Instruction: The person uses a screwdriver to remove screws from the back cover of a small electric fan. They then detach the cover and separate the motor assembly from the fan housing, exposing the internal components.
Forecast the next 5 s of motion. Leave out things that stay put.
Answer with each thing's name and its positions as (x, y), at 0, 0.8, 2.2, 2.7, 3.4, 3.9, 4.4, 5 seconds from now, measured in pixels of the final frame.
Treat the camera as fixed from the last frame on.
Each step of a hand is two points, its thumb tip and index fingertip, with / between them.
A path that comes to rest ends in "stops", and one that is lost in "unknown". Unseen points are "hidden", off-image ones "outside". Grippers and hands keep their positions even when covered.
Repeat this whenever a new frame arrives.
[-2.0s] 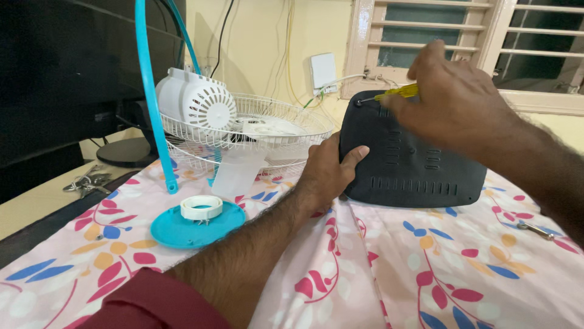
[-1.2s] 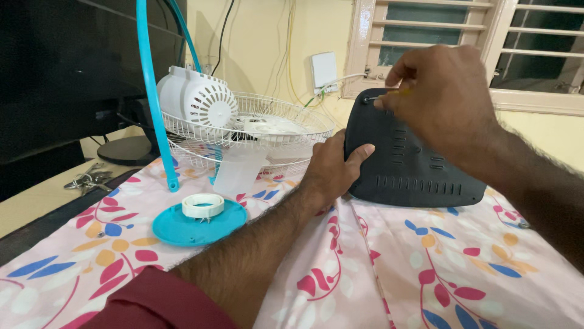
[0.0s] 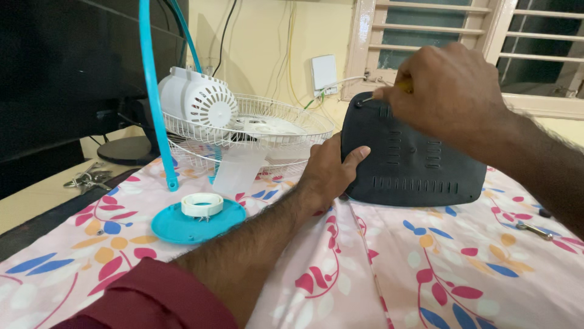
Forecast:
black plastic fan base: (413, 150) (416, 150) (413, 150) (414, 149) (403, 135) (399, 132) (402, 135) (404, 137)
yellow screwdriver: (401, 86) (401, 87) (444, 235) stops
left hand: (368, 148)/(357, 144) (370, 148)/(354, 149) (367, 148)/(350, 145) (366, 149)/(349, 148) (349, 136)/(336, 144) (346, 133)/(337, 144) (350, 133)/(338, 144) (352, 134)/(339, 145)
right hand: (379, 97)/(410, 99) (381, 95)/(397, 88) (451, 221)/(473, 227) (510, 181)/(518, 189) (491, 171)/(487, 172) (482, 176)/(484, 170) (477, 177)/(480, 173) (487, 181)/(482, 181)

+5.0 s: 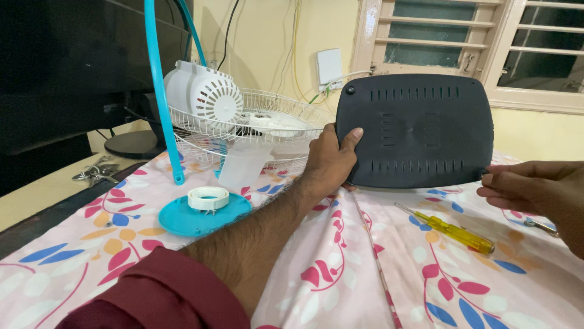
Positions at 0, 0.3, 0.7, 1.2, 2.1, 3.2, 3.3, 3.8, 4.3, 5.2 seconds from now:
black plastic fan base: (413, 132) (415, 132) (416, 134) (419, 132) (419, 134) (420, 143) (419, 141) (417, 143) (416, 134) (411, 136)
yellow screwdriver: (452, 231) (452, 231) (452, 231) (452, 231) (452, 231) (452, 231) (452, 231) (476, 220) (510, 208) (486, 149)
black rubber foot with screw: (484, 173) (485, 179) (485, 181) (484, 179) (483, 178) (471, 187) stops
left hand: (360, 128)/(347, 139) (362, 129)/(348, 138) (362, 129)/(347, 136) (365, 128)/(350, 135) (368, 128)/(352, 133) (368, 137)/(354, 132) (366, 138)/(352, 135) (367, 134)/(352, 131) (364, 129)/(351, 126) (362, 132)/(350, 127)
right hand: (499, 177)/(494, 177) (494, 191)/(496, 181) (495, 186)/(497, 178) (494, 178)/(493, 179) (500, 177)/(494, 177) (488, 209)/(480, 194) (488, 201)/(498, 186) (479, 244)/(485, 241) (520, 232)/(507, 212) (478, 148)/(491, 142)

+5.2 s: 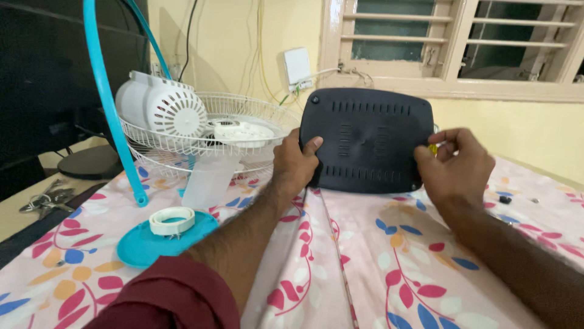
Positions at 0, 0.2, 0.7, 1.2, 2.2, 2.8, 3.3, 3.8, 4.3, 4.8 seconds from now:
yellow screwdriver: (433, 150) (443, 153) (449, 214) (438, 208) (432, 202) (429, 200) (431, 199) (433, 194) (450, 201) (451, 198)
right hand: (425, 150)/(436, 144) (434, 159)/(450, 145) (447, 213)/(451, 210) (438, 211)/(442, 212) (435, 208)/(442, 217) (434, 208)/(445, 210) (433, 194)/(447, 199) (432, 204)/(453, 206) (444, 208)/(458, 212) (439, 202)/(467, 203)

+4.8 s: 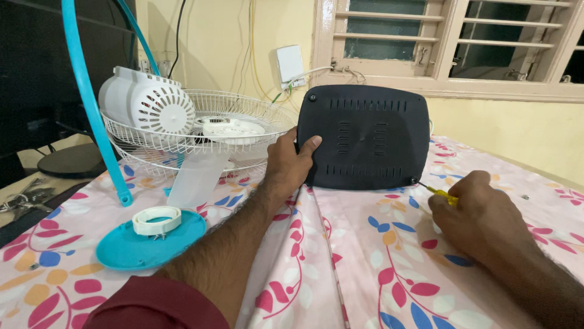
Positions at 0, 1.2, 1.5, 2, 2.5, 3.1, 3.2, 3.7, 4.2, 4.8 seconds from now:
yellow screwdriver: (445, 196) (438, 195) (437, 197) (441, 190) (432, 187) (424, 187) (424, 186) (434, 189) (442, 189) (442, 192)
left hand: (319, 138)/(312, 134) (344, 174)/(349, 113) (338, 180)/(330, 115) (330, 184)/(331, 116) (333, 182)/(336, 113) (332, 183)/(334, 114) (332, 183)/(334, 114) (329, 185)/(333, 116) (331, 184)/(335, 114) (328, 174)/(319, 111)
right hand: (433, 199)/(461, 200) (432, 206)/(454, 199) (430, 205)/(449, 198) (429, 194)/(444, 195) (431, 182)/(436, 189) (425, 193)/(442, 200) (428, 187)/(446, 197) (426, 190)/(449, 207) (432, 198)/(457, 195) (428, 196)/(447, 204)

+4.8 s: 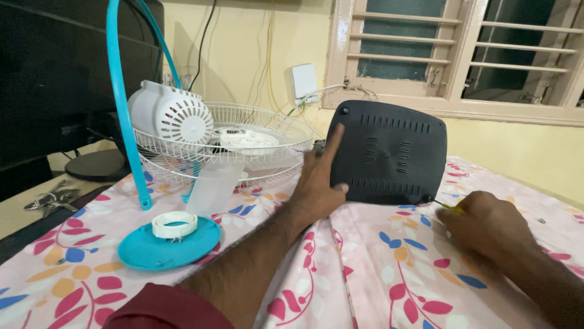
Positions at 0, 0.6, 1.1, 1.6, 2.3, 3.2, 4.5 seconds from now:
black plastic fan base: (387, 153) (380, 154) (381, 154) (381, 154) (379, 155) (385, 154) (383, 172)
yellow screwdriver: (454, 210) (443, 208) (447, 206) (441, 201) (438, 201) (444, 207) (483, 251)
black rubber foot with screw: (429, 198) (426, 194) (429, 193) (431, 191) (428, 190) (430, 196) (452, 226)
left hand: (341, 188)/(334, 127) (375, 155)/(381, 91) (350, 156)/(371, 100) (346, 154)/(372, 99) (333, 162)/(366, 111) (340, 164)/(328, 164) (312, 174)/(308, 185)
right hand: (440, 213)/(460, 223) (438, 221)/(448, 217) (441, 216)/(451, 214) (442, 205)/(451, 223) (442, 208)/(446, 210) (449, 214)/(453, 219) (491, 270)/(489, 258)

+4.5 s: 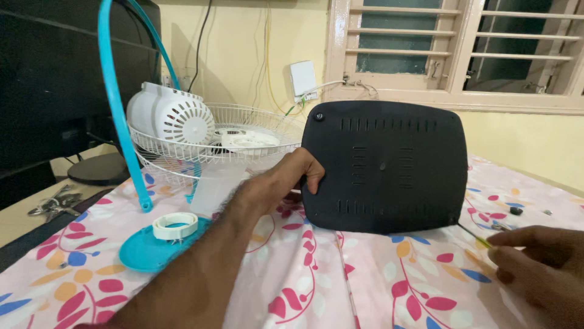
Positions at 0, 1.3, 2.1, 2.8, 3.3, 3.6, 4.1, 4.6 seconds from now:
yellow screwdriver: (486, 244) (483, 249) (505, 253) (486, 243) (503, 160) (486, 155) (460, 149) (467, 150)
left hand: (313, 171)/(309, 183) (378, 109)/(372, 98) (366, 108)/(360, 106) (370, 113)/(359, 104) (373, 115)/(363, 103) (366, 116)/(356, 104) (360, 117)/(350, 104) (368, 120)/(357, 106)
right hand: (495, 263)/(492, 251) (486, 275)/(484, 261) (501, 266)/(514, 252) (493, 254)/(509, 252) (499, 151)/(501, 163) (456, 177)/(450, 185) (460, 152)/(466, 156) (470, 158)/(474, 159)

